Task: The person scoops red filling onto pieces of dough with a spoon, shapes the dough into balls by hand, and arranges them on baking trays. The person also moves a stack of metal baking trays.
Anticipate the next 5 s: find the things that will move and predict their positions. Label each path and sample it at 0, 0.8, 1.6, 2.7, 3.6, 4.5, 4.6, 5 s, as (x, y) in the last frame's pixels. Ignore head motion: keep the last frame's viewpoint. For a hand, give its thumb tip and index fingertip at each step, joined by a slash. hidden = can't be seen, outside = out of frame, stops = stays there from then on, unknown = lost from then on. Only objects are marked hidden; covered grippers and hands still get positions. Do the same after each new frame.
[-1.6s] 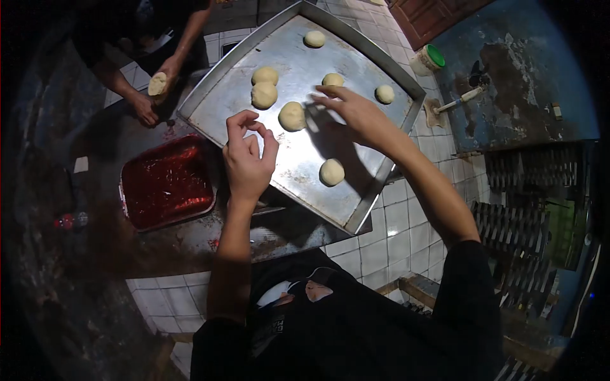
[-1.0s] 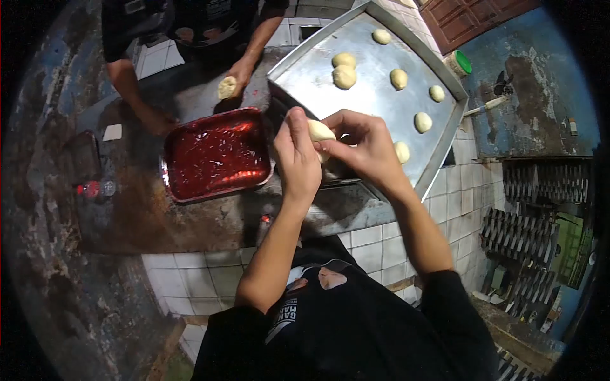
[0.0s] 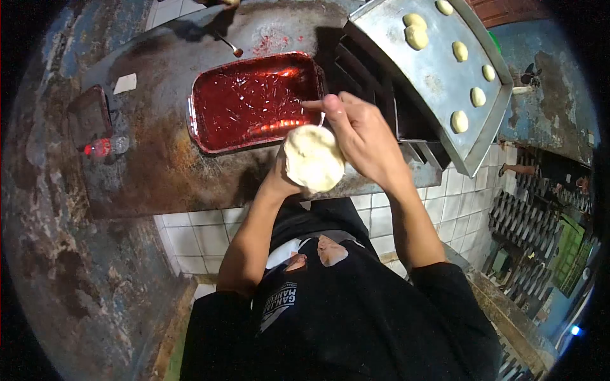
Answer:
pale dough ball: (314, 157) (230, 171) (243, 158) (279, 170) (278, 157) (439, 138) (446, 117) (447, 87)
metal spoon: (321, 119) (280, 126) (264, 150) (325, 180) stops
left hand: (330, 166)/(325, 133) (250, 167)/(242, 160) (253, 157)/(243, 144) (286, 168)/(291, 154) (269, 160)/(264, 134) (482, 141)/(472, 96) (474, 118)/(470, 88) (453, 102)/(457, 57)
right hand: (324, 104)/(315, 108) (295, 126)/(282, 116) (277, 156)/(257, 145) (289, 193)/(285, 138) (289, 168)/(281, 138) (476, 181)/(475, 163) (493, 167)/(497, 131) (459, 97)/(456, 76)

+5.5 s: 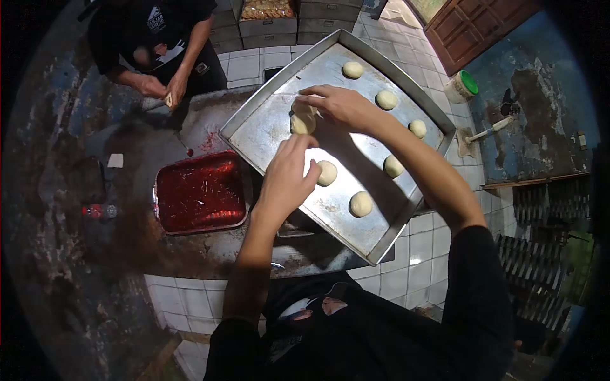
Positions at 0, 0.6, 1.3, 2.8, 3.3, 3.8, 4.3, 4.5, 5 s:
pale dough ball: (302, 108) (337, 144) (191, 208) (168, 244) (178, 236) (187, 237) (183, 245) (178, 240) (163, 245)
metal spoon: (275, 266) (275, 266) (275, 266) (255, 209) (199, 231) (247, 252) (252, 257) stops
left hand: (312, 157)/(310, 140) (318, 122)/(327, 134) (144, 189)/(164, 192) (165, 246)/(161, 238) (175, 240)/(168, 230) (182, 243)/(179, 233) (172, 262)/(179, 241) (165, 250)/(173, 240) (147, 248)/(154, 237)
right hand: (319, 113)/(303, 102) (341, 155)/(337, 136) (156, 183)/(161, 193) (239, 215)/(244, 215) (187, 247)/(173, 236) (230, 253)/(234, 239) (171, 249)/(171, 238) (155, 267)/(153, 230) (148, 255)/(139, 235)

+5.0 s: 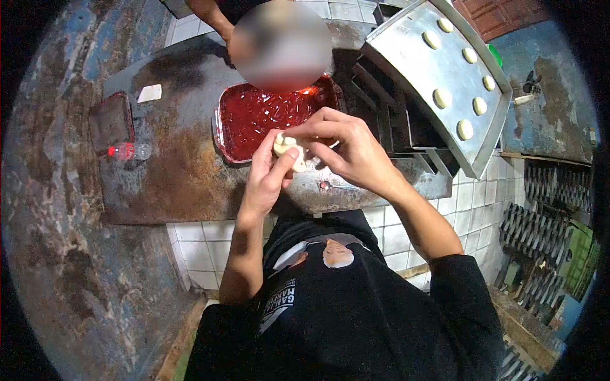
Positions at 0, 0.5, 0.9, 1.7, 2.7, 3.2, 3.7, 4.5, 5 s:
pale dough ball: (290, 152) (290, 141) (336, 141) (449, 110) (458, 70) (458, 70) (458, 70) (458, 70) hidden
metal spoon: (333, 187) (333, 187) (333, 187) (333, 187) (333, 187) (328, 168) (329, 128) (383, 165) (360, 191)
left hand: (291, 147)/(295, 135) (284, 140)/(280, 121) (375, 148)/(363, 115) (489, 117)/(474, 80) (308, 130)/(283, 106) (231, 176)/(206, 163) (235, 186)/(212, 174) (327, 168)/(304, 155) (348, 182)/(328, 171)
right hand: (305, 154)/(294, 124) (303, 141)/(297, 131) (338, 142)/(343, 118) (483, 121)/(484, 89) (422, 169)/(414, 158) (330, 166)/(330, 161) (350, 129)/(351, 128) (432, 167)/(426, 164) (457, 151)/(453, 135)

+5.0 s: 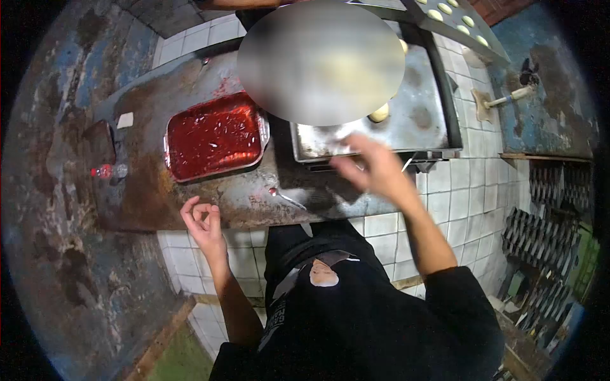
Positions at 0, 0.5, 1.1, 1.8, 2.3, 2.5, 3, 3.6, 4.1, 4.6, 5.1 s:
pale dough ball: (378, 112) (377, 137) (219, 140) (202, 196) (178, 196) (167, 195) (174, 185) (189, 185) (173, 192) (163, 186) (163, 181)
metal spoon: (286, 197) (286, 197) (286, 197) (285, 200) (239, 153) (239, 152) (203, 173) (246, 195) (230, 197) (207, 199) (207, 199)
left hand: (216, 203)/(196, 194) (325, 163)/(315, 132) (188, 121)/(224, 132) (212, 200)/(207, 185) (186, 197)/(180, 189) (180, 196)/(176, 187) (187, 187)/(181, 176) (200, 190)/(197, 180) (184, 197)/(192, 179) (164, 182)/(178, 170) (162, 174)/(175, 162)
right hand: (340, 161)/(336, 141) (383, 135)/(375, 124) (214, 136)/(222, 132) (284, 198)/(288, 193) (244, 156)/(236, 148) (243, 154)/(238, 147) (205, 170)/(200, 167) (241, 198)/(244, 179) (177, 193)/(180, 174) (170, 190)/(163, 168) (171, 185)/(166, 162)

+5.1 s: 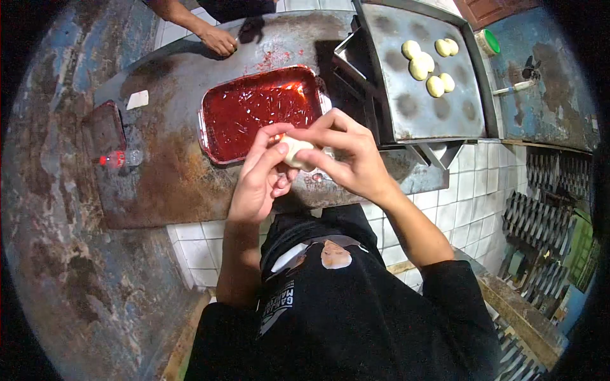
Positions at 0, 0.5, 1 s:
pale dough ball: (296, 152) (421, 141) (435, 125)
left hand: (282, 144)/(290, 130) (450, 150)/(440, 109) (451, 132)/(438, 95)
right hand: (306, 158)/(297, 128) (420, 126)/(413, 107) (458, 152)/(457, 133)

